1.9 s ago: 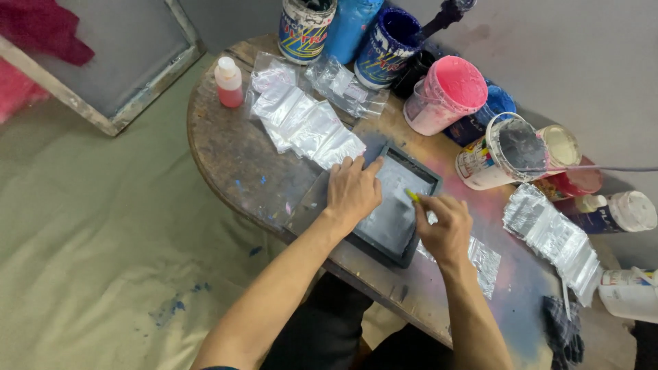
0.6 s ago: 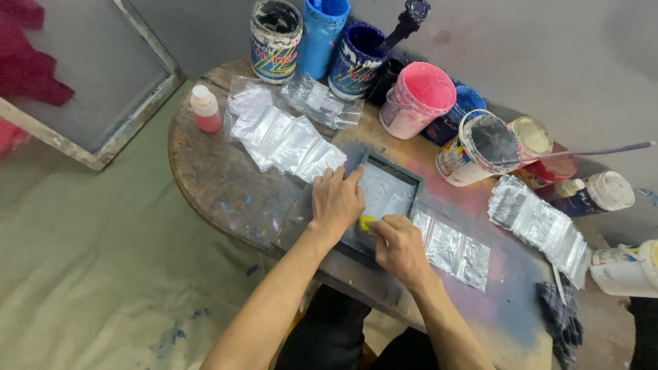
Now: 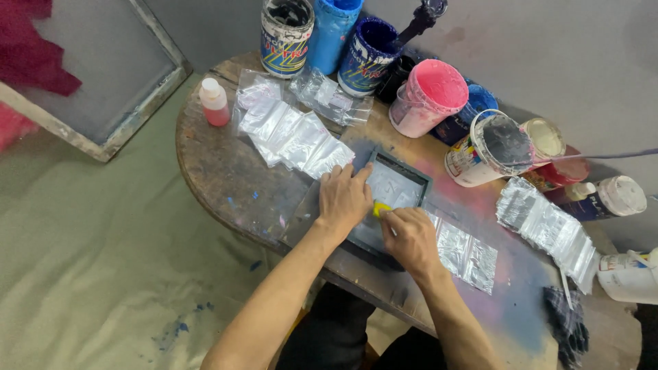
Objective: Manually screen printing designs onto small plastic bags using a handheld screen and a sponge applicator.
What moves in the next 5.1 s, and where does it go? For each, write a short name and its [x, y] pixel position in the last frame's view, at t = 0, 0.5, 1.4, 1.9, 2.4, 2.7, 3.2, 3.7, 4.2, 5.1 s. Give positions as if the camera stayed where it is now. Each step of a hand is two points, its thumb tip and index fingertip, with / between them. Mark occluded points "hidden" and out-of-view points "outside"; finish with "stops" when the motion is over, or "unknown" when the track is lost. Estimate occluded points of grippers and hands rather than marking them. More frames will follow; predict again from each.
yellow sponge applicator: [380, 210] [399, 174] [398, 201] [391, 208] [395, 199] [386, 186] [368, 235] [377, 222] [392, 181] [374, 230]
right hand: [384, 217]/[381, 222] [406, 176]/[407, 173] [402, 202]/[404, 201] [397, 212]/[394, 212] [402, 202]/[400, 200] [392, 190]/[390, 189] [377, 242]/[373, 241] [381, 231]/[377, 232] [398, 182]/[400, 179] [379, 237]/[377, 237]

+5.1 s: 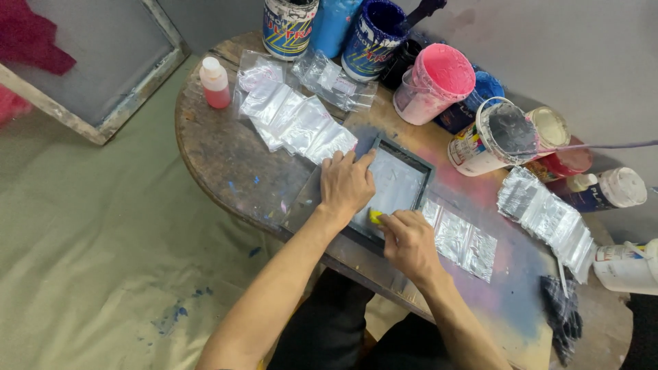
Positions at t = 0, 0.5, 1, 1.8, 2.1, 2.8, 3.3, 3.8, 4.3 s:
yellow sponge applicator: [375, 217] [383, 216] [401, 185] [405, 216] [411, 205] [416, 206] stops
right hand: [380, 224]/[379, 224] [390, 220]/[391, 216] [407, 188]/[406, 186] [412, 216]/[415, 217] [416, 202]/[420, 204] [440, 231]/[450, 203] [432, 238]/[448, 201] stops

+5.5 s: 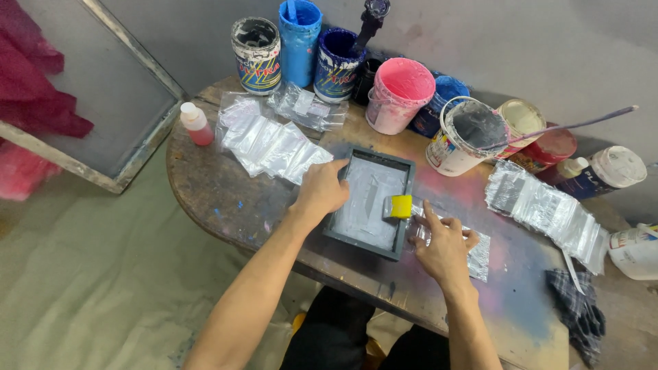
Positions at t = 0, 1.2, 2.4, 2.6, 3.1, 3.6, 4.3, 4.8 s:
small dark-framed printing screen: [370, 202] [435, 222] [523, 282] [528, 279] [517, 277] stops
yellow sponge applicator: [399, 207] [399, 207] [399, 207] [399, 207] [399, 207] [399, 207] [546, 294] [550, 292]
strip of small clear plastic bags: [422, 228] [422, 228] [422, 228] [422, 228] [422, 228] [460, 234] [454, 231] [415, 223]
left hand: [343, 183]/[345, 165] [408, 200]/[407, 180] [505, 265]/[503, 243] [506, 259]/[504, 239] [392, 207]/[401, 203] [382, 213]/[394, 199] [346, 181]/[351, 174] [353, 181]/[361, 174]
right hand: [416, 241]/[426, 204] [483, 255]/[470, 253] [559, 316]/[566, 316] [560, 313]/[567, 313] [557, 312]/[566, 313] [555, 314]/[561, 313] [532, 276]/[538, 269] [480, 244]/[481, 240]

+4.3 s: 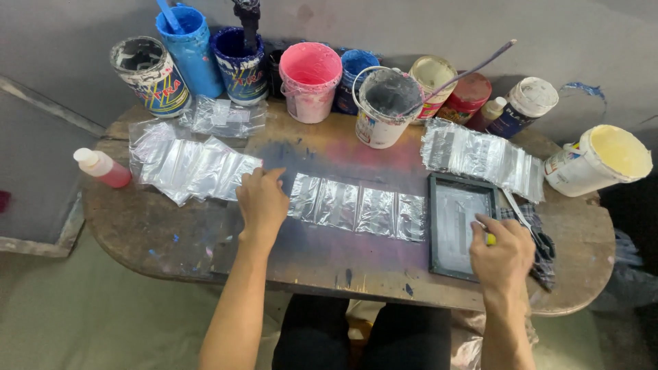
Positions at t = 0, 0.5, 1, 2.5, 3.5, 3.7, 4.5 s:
strip of small clear plastic bags: [370, 211] [331, 213] [328, 210] [359, 188] [531, 161] [542, 155] [538, 144]
left hand: [278, 183]/[282, 174] [288, 181]/[293, 171] [291, 181]/[295, 181] [294, 163]/[293, 149] [427, 138]/[437, 138] [443, 133]/[452, 134] [446, 131]/[454, 127]
right hand: [475, 225]/[479, 216] [426, 207]/[427, 202] [425, 204]/[427, 202] [445, 186]/[452, 170] [565, 183]/[579, 182] [577, 180]/[582, 171] [572, 167]/[563, 161]

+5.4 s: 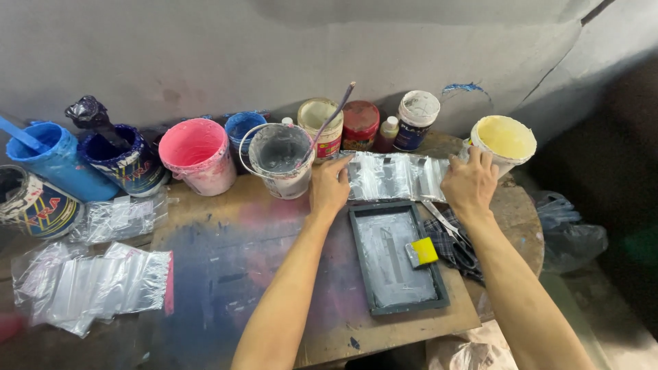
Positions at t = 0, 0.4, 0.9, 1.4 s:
right hand: [454, 169]/[453, 160] [422, 173]/[411, 165] [422, 175]/[409, 161] [420, 175]/[402, 159]

